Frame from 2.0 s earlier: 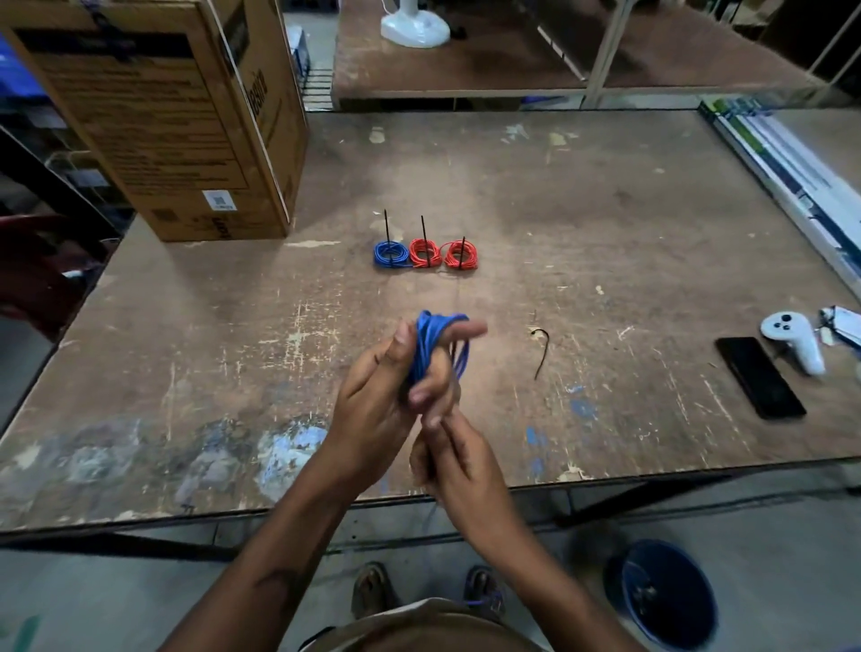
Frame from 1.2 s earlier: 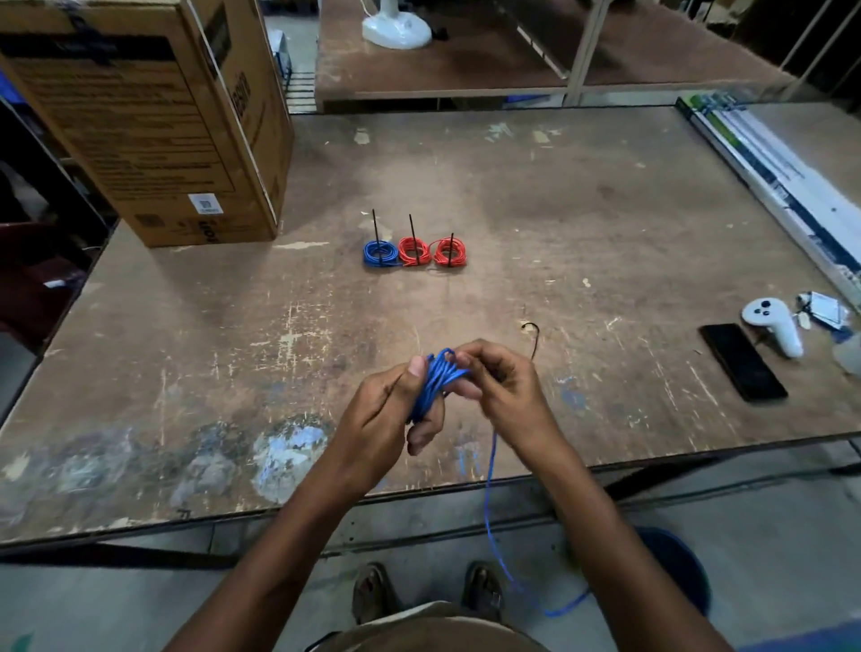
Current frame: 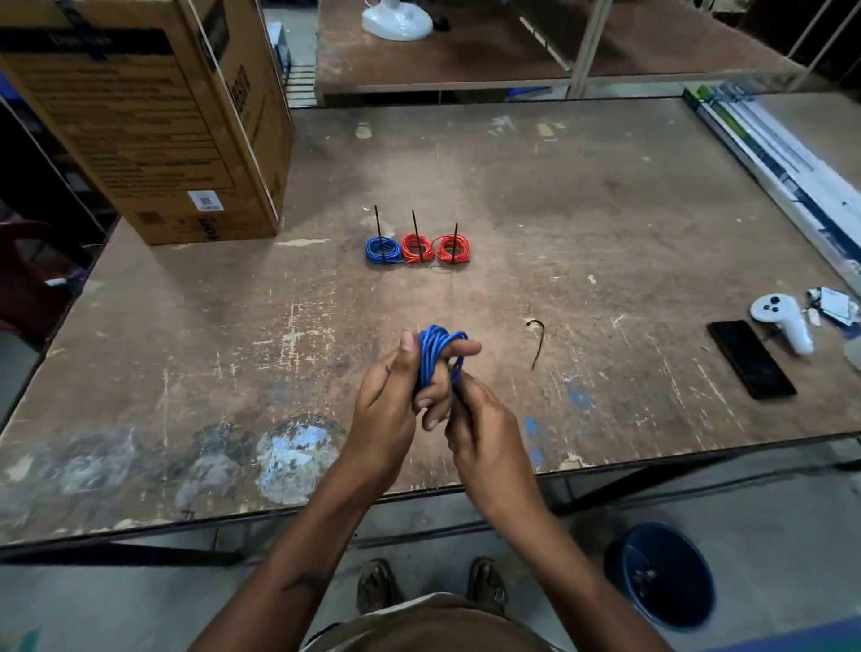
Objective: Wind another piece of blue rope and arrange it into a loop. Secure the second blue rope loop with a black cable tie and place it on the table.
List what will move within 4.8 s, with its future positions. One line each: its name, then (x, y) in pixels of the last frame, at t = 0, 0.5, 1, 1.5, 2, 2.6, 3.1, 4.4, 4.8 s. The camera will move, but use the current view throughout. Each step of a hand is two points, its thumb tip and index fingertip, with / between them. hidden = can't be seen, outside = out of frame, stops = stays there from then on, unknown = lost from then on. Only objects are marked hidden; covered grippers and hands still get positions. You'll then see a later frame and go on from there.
blue rope: (436, 350) (423, 351) (433, 350) (448, 345) (461, 387) (439, 422) (474, 350) (483, 338) (510, 322)
black cable tie: (541, 343) (541, 343) (541, 343) (541, 343) (541, 343) (541, 343) (541, 343) (541, 343) (531, 326)
left hand: (413, 329)/(470, 349) (415, 343)/(449, 331) (422, 343)/(460, 335) (448, 352)/(479, 339) (463, 375)/(471, 402) (462, 389)/(470, 420) (481, 364)/(490, 373) (466, 307)/(466, 330) (494, 295)/(495, 317)
right hand: (456, 401)/(436, 398) (433, 412)/(428, 404) (444, 399)/(441, 382) (463, 396)/(468, 386) (453, 401)/(438, 348) (478, 390)/(454, 350) (503, 374)/(496, 336) (533, 336)/(527, 324) (553, 325)/(545, 321)

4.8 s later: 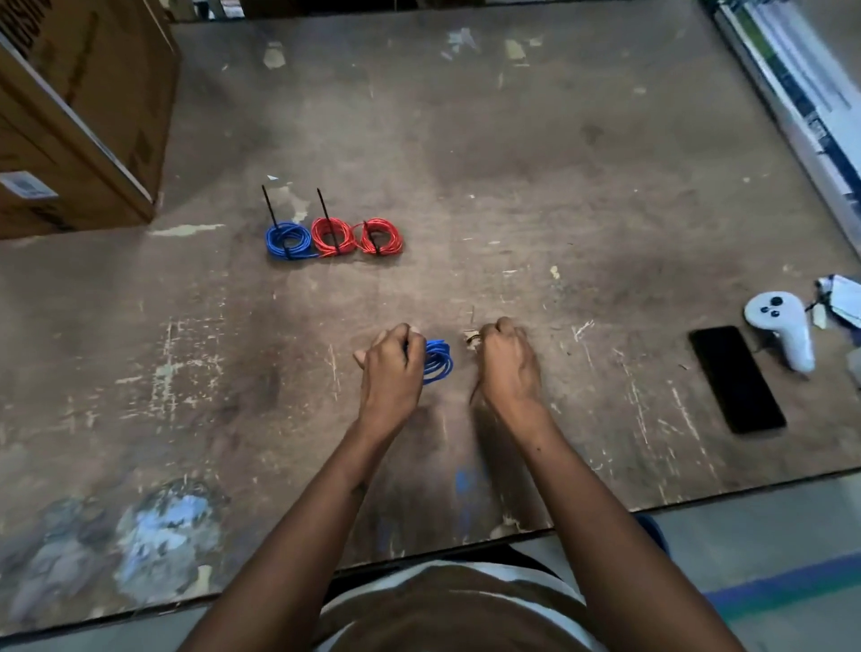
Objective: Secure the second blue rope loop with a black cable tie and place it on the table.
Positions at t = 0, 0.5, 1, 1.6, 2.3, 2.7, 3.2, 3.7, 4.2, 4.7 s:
blue rope: (433, 360) (429, 330) (417, 351) (326, 375) (301, 388) (312, 371) (319, 388) (314, 384) (317, 375) (323, 373)
black cable tie: (474, 341) (434, 367) (420, 421) (353, 434) (339, 425) (346, 396) (374, 321) (339, 332) (342, 326) (346, 326)
left hand: (411, 324)/(414, 352) (403, 304)/(404, 323) (388, 334)/(392, 353) (302, 355)/(313, 369) (274, 348)/(293, 357) (278, 346)/(302, 352) (284, 343)/(309, 356) (287, 336)/(315, 347) (294, 326)/(321, 341) (298, 328)/(328, 343)
right hand: (498, 346)/(489, 338) (438, 373)/(437, 372) (415, 372)/(449, 362) (328, 392)/(361, 374) (301, 430)/(336, 379) (306, 434)/(287, 393) (328, 363)/(327, 319) (314, 355)/(322, 351) (323, 348)/(331, 348) (328, 347)/(333, 348)

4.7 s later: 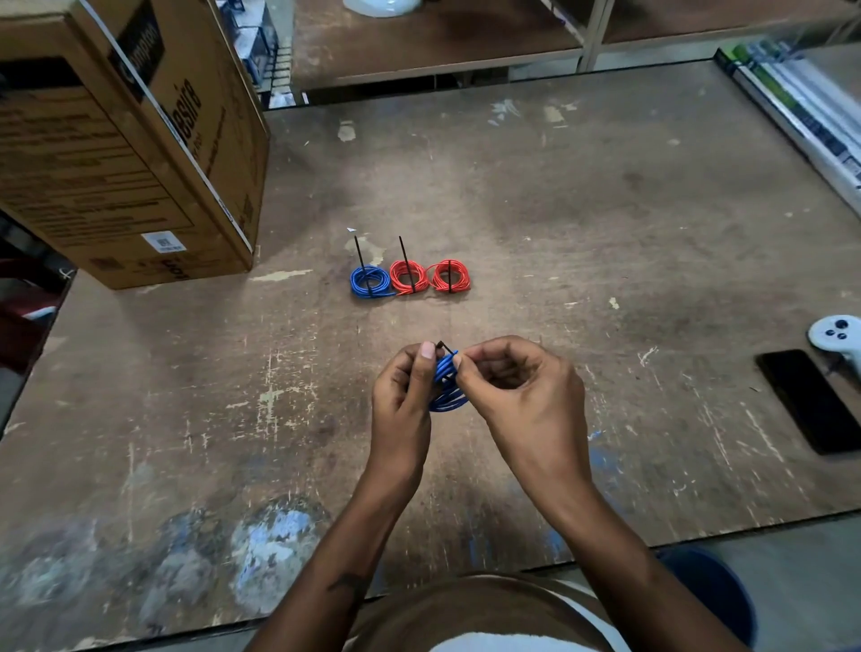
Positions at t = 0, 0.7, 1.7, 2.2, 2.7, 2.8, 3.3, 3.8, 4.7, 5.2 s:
blue rope: (447, 383) (445, 382) (457, 402) (450, 407) (447, 423) (445, 424) (450, 418) (432, 423) (427, 339) (414, 300)
black cable tie: (447, 348) (446, 349) (448, 356) (437, 361) (452, 387) (451, 386) (454, 357) (440, 348) (446, 308) (419, 311)
left hand: (428, 344)/(448, 358) (429, 341)/(448, 359) (445, 357)/(461, 368) (437, 364)/(452, 377) (439, 376)/(455, 383) (438, 377)/(454, 382) (449, 373)/(443, 396) (438, 388)/(422, 400) (426, 340)/(430, 322) (411, 325)/(414, 313)
right hand: (460, 357)/(466, 358) (461, 359)/(466, 357) (452, 357)/(463, 339) (449, 366)/(453, 347) (438, 363)/(443, 362) (438, 363)/(444, 365) (456, 315)/(460, 321) (420, 355)/(432, 367) (440, 315)/(445, 320) (428, 323)/(418, 315)

